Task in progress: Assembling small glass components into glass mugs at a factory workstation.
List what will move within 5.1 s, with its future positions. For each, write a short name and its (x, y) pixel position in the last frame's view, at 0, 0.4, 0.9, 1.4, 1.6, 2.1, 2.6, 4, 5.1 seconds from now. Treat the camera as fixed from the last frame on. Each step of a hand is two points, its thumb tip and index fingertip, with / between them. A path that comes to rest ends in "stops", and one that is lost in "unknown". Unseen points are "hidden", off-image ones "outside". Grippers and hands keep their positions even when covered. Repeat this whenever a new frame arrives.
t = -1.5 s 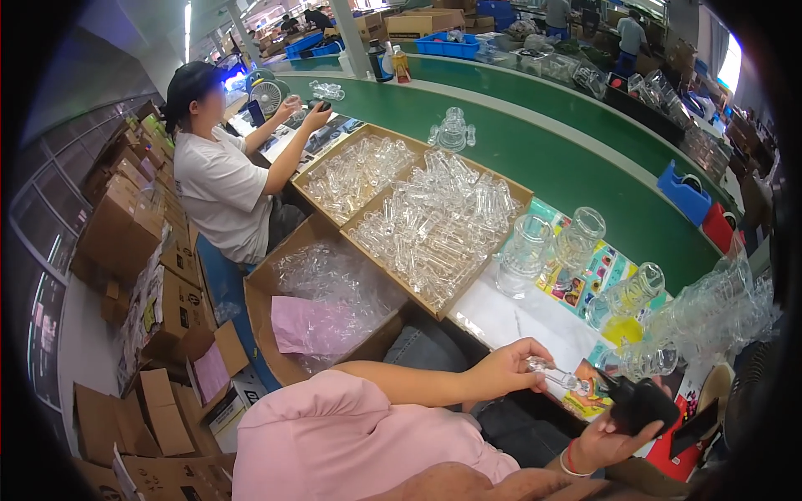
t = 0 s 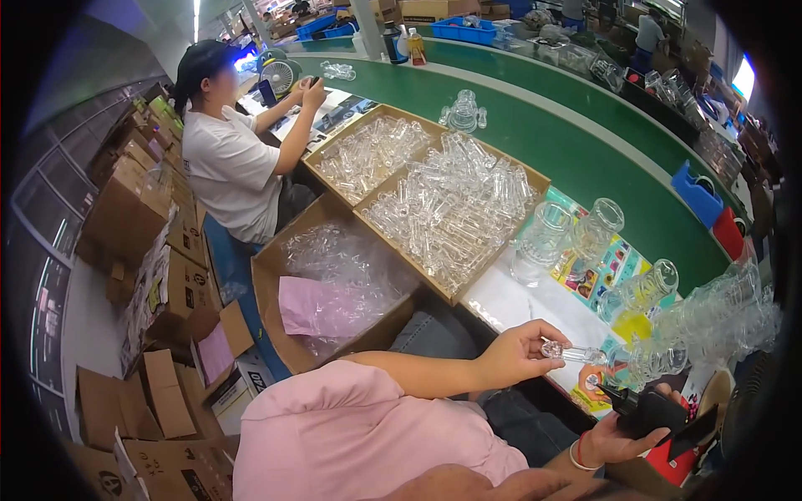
black glue bottle: (649, 412) (648, 410) (648, 411) (617, 425) (620, 429) (610, 433) (617, 422) (591, 445) (614, 425)
small clear glass tube: (574, 354) (573, 353) (581, 340) (603, 362) (611, 368) (610, 367) (610, 365) (604, 368) (597, 361)
left hand: (554, 367)/(563, 343) (553, 365)/(561, 341) (553, 358)/(557, 334) (544, 379)/(561, 353) (542, 385)/(561, 361) (533, 387)/(552, 364) (534, 384)/(552, 365) (545, 387)/(550, 354) (533, 379)/(550, 357)
right hand: (663, 432)/(674, 399) (671, 424)/(674, 389) (670, 437)/(675, 386) (603, 457)/(643, 410) (607, 462)/(644, 414) (587, 446)/(639, 417) (604, 433)/(643, 402) (561, 453)/(619, 447) (597, 434)/(639, 410)

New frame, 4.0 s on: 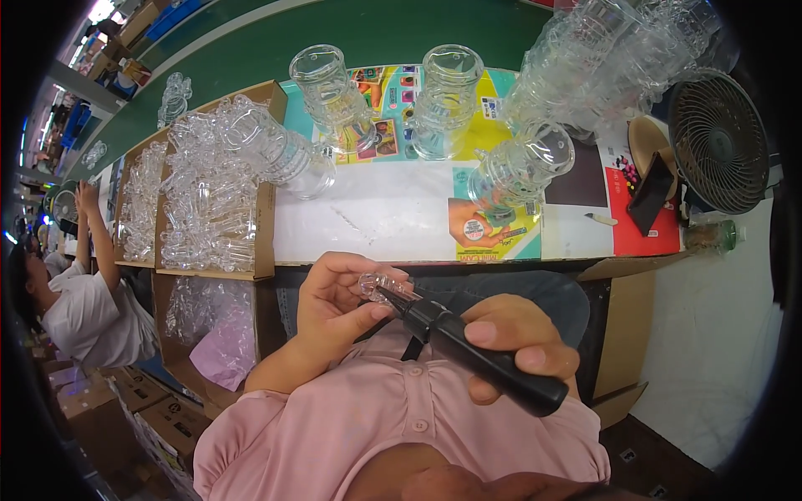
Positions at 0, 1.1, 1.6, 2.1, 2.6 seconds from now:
black glue bottle: (491, 359) (506, 316) (562, 260) (580, 255) (582, 276)
small clear glass tube: (386, 288) (382, 273) (366, 209) (339, 190) (339, 190)
left hand: (386, 312)/(369, 265) (384, 297)/(369, 271) (380, 220)/(360, 180) (363, 243)/(357, 220) (235, 151)/(223, 153)
right hand: (462, 381)/(532, 352) (489, 339)/(535, 273) (601, 269)/(579, 200) (593, 259)/(626, 227) (613, 306)/(605, 223)

